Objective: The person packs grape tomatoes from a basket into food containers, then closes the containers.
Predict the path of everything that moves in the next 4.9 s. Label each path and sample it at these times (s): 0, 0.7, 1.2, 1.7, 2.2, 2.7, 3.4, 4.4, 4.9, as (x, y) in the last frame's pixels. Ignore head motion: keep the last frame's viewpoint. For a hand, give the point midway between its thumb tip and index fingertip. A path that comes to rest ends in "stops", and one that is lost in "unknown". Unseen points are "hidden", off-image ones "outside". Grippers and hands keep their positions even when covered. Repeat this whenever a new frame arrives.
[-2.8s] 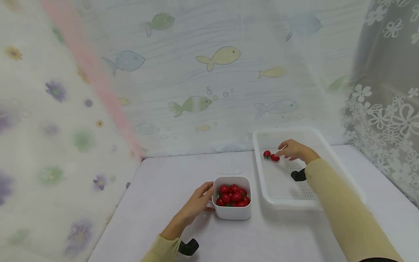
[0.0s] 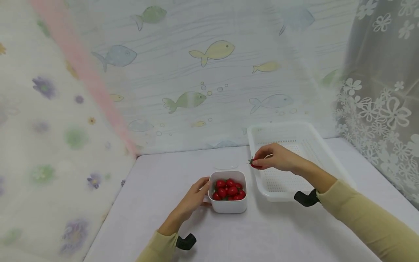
red grape tomato: (256, 164) (232, 182) (218, 195) (217, 195) hidden hidden hidden hidden hidden
right hand: (253, 164) (229, 183) (218, 192) (216, 197) (226, 184) (254, 150) (262, 141) (268, 144) (263, 151)

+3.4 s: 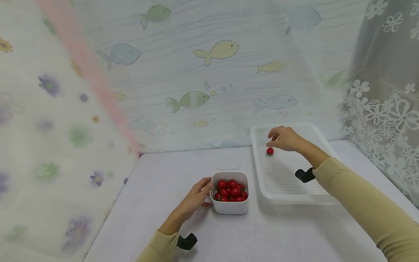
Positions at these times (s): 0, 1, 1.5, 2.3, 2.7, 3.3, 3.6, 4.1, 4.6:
red grape tomato: (270, 151) (270, 151) (270, 153) (268, 146) (266, 146) (257, 154) (249, 161) (230, 178) (219, 188)
right hand: (266, 142) (271, 145) (266, 152) (265, 145) (263, 146) (254, 154) (246, 163) (227, 180) (216, 189)

